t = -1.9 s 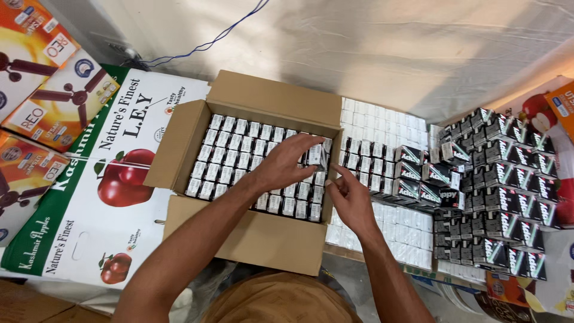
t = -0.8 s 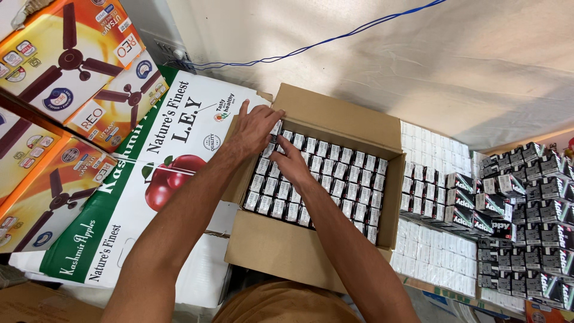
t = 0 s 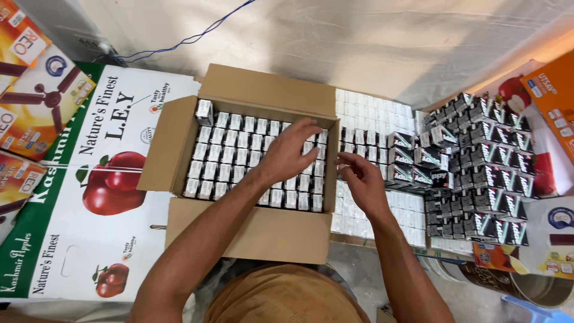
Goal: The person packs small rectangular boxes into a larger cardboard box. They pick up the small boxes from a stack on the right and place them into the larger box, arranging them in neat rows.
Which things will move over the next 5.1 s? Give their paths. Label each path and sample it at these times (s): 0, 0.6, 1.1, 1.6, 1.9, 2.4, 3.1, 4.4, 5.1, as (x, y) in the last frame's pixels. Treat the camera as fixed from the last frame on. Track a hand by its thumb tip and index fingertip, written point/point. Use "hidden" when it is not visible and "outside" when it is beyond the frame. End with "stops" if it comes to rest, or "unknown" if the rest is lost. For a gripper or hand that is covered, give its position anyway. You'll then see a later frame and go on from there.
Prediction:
small black and white Appy carton: (400, 175) (400, 175) (404, 175) (400, 182) (399, 174) (321, 152) (229, 121) (221, 109) (221, 109)
left hand: (318, 148)/(323, 129) (398, 186)/(396, 164) (398, 186)/(395, 163) (394, 190)/(397, 170) (400, 185)/(402, 163) (321, 164)/(322, 138) (227, 133)/(226, 111) (262, 139)/(258, 116) (388, 173)/(390, 161)
right hand: (341, 168)/(339, 153) (412, 195)/(418, 183) (415, 196)/(418, 182) (409, 198)/(411, 189) (404, 194)/(403, 184) (333, 173)/(336, 152) (222, 145)/(233, 122) (290, 156)/(293, 133) (393, 183)/(396, 170)

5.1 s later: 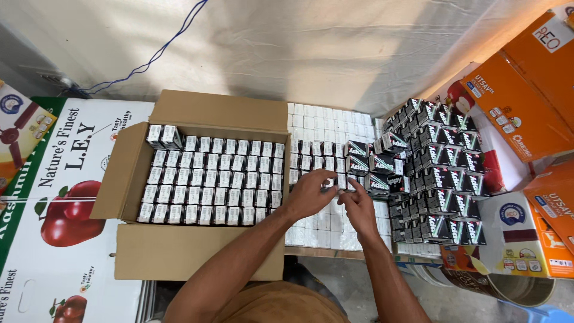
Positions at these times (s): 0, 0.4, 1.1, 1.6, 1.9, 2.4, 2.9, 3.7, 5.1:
small black and white Appy carton: (357, 165) (356, 165) (352, 168) (341, 171) (327, 164) (258, 155) (202, 169) (193, 140) (185, 136)
left hand: (335, 185)/(337, 173) (352, 178)/(347, 157) (350, 177)/(346, 158) (341, 182)/(336, 161) (327, 177)/(322, 153) (249, 172)/(246, 143) (191, 181)/(190, 156) (165, 153)/(159, 125) (229, 174)/(228, 162)
right hand: (342, 194)/(347, 181) (362, 189)/(370, 174) (363, 187)/(367, 173) (359, 189)/(356, 178) (344, 183)/(340, 175) (274, 177)/(271, 165) (203, 188)/(210, 179) (181, 164)/(200, 143) (292, 197)/(280, 194)

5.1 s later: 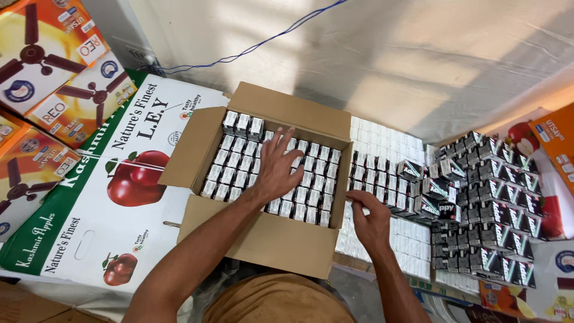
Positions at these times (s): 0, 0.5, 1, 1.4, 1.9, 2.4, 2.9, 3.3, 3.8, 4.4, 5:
small black and white Appy carton: hidden hidden hidden hidden (375, 195) (375, 180) (317, 182) (285, 157) (273, 132) (270, 128) (270, 128)
left hand: (300, 167)/(301, 156) (373, 196)/(374, 188) (365, 196)/(371, 186) (371, 188)/(377, 183) (366, 193)/(381, 179) (373, 188)/(377, 155) (312, 191)/(329, 157) (283, 172)/(281, 146) (272, 158)/(263, 139) (277, 153)/(264, 137) (331, 172)/(333, 158)
right hand: (356, 200)/(346, 195) (374, 213)/(373, 200) (374, 211)/(377, 196) (375, 211)/(377, 194) (377, 209)/(378, 194) (382, 194)/(384, 182) (318, 195)/(326, 174) (289, 169)/(291, 148) (275, 151)/(276, 140) (278, 158)/(278, 137) (365, 167)/(360, 158)

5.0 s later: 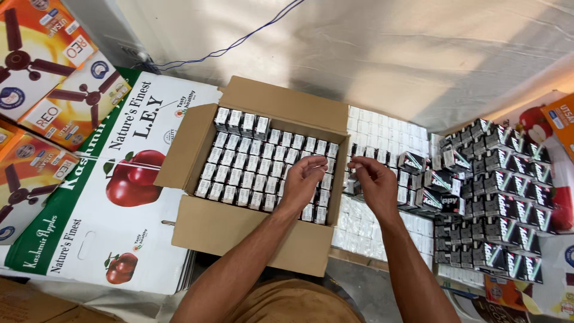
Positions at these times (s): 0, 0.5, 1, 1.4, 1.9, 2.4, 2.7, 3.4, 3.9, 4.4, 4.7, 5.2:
small black and white Appy carton: hidden (350, 183) (350, 184) (352, 188) (379, 167) (326, 150) (291, 148) (272, 129) stops
left hand: (323, 172)/(325, 157) (375, 205)/(369, 187) (372, 198)/(343, 195) (367, 199)/(342, 192) (384, 189)/(367, 173) (338, 168)/(322, 155) (300, 160)/(298, 154) (280, 140)/(268, 139) (269, 139)/(265, 138) (275, 154)/(276, 144) (291, 161)/(299, 149) (337, 171)/(346, 161)
right hand: (358, 166)/(352, 157) (371, 184)/(367, 179) (350, 191)/(348, 176) (350, 197)/(351, 177) (375, 177)/(390, 158) (326, 161)/(328, 135) (293, 159)/(293, 136) (278, 145)/(283, 125) (279, 146)/(282, 125) (301, 154)/(299, 147) (329, 168)/(330, 166) (374, 186)/(373, 182)

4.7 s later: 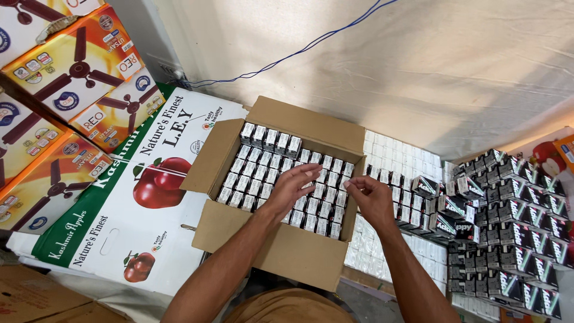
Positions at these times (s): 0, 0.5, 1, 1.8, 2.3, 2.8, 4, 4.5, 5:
small black and white Appy carton: (379, 206) (379, 206) (382, 208) (391, 207) (378, 179) (322, 167) (307, 149) stops
left hand: (312, 173)/(319, 164) (355, 186)/(363, 178) (390, 197)/(376, 199) (397, 205)/(376, 199) (368, 190)/(366, 179) (312, 165)/(313, 162) (299, 173)/(302, 170) (334, 174)/(349, 179) (377, 195)/(382, 202)
right hand: (346, 184)/(347, 182) (388, 205)/(388, 202) (385, 218)/(387, 199) (385, 207)/(394, 201) (372, 189)/(391, 173) (321, 176)/(327, 155) (320, 171)/(320, 159) (377, 181)/(374, 175) (405, 210)/(404, 199)

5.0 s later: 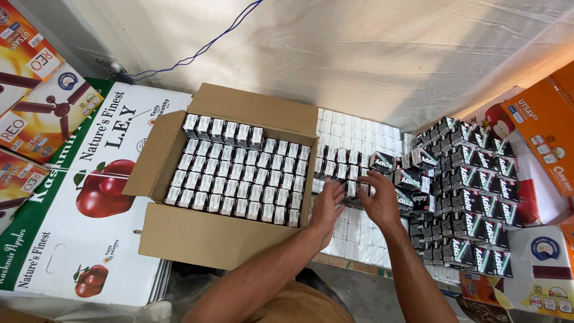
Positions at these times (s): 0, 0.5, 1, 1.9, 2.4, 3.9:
small black and white Appy carton: (351, 189) (352, 190) (354, 186) (281, 153) (266, 141) (270, 140)
left hand: (326, 178)/(336, 183) (333, 180)/(340, 191) (347, 192)/(336, 189) (268, 154)/(275, 154) (265, 144)/(269, 146) (306, 170)/(314, 164)
right hand: (360, 189)/(358, 177) (351, 199)/(356, 181) (345, 195)/(362, 180) (279, 164)/(288, 143) (267, 151)/(272, 131) (344, 176)/(341, 171)

